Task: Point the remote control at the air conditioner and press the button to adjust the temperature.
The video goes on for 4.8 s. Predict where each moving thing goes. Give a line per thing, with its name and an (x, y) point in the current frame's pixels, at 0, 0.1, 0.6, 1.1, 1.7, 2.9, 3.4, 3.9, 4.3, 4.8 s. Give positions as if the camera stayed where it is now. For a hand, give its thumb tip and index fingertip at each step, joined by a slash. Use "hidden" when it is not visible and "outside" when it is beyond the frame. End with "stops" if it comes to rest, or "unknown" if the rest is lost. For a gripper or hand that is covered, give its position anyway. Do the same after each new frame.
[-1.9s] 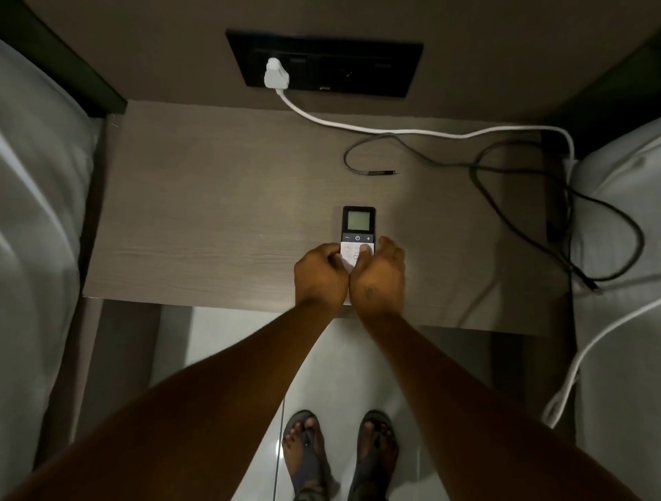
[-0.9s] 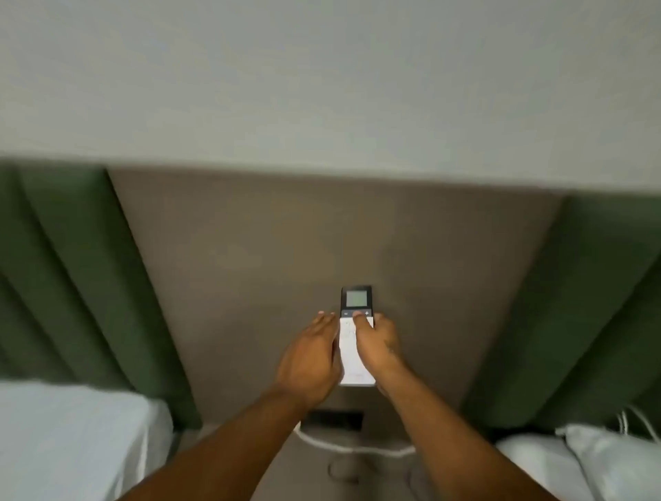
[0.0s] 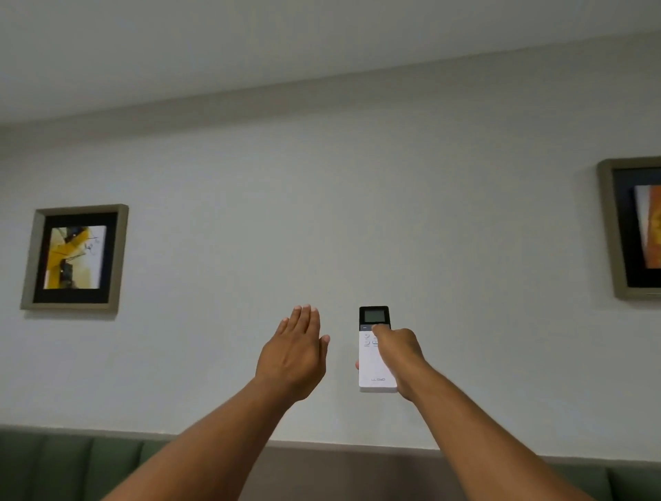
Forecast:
white and black air conditioner remote: (377, 349) (369, 350) (67, 352) hidden hidden hidden hidden hidden hidden hidden
left hand: (325, 332)/(314, 303) (312, 333)/(301, 303) outside unknown
right hand: (376, 337)/(371, 347) (365, 338)/(360, 348) (74, 333)/(60, 346) unknown

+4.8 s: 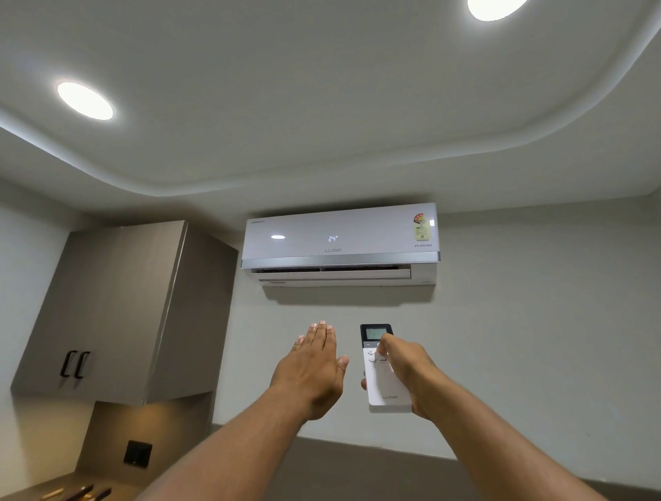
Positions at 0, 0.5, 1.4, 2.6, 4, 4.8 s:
right hand: (381, 353)/(377, 359) (382, 357)/(376, 363) (376, 361)/(373, 365) (384, 358)/(380, 363) (379, 365)/(376, 368) (380, 367)/(375, 370)

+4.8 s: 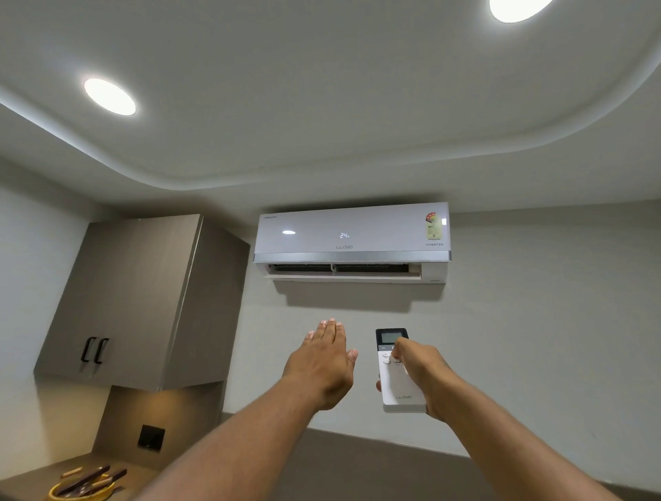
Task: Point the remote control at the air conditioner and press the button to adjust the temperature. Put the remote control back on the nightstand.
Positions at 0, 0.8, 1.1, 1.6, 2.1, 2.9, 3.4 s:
white and black air conditioner remote: (399, 369) (609, 401) outside hidden hidden hidden hidden
left hand: (353, 349)/(340, 320) (544, 384)/(515, 350) outside unknown
right hand: (397, 360)/(391, 364) (585, 384)/(590, 392) outside unknown

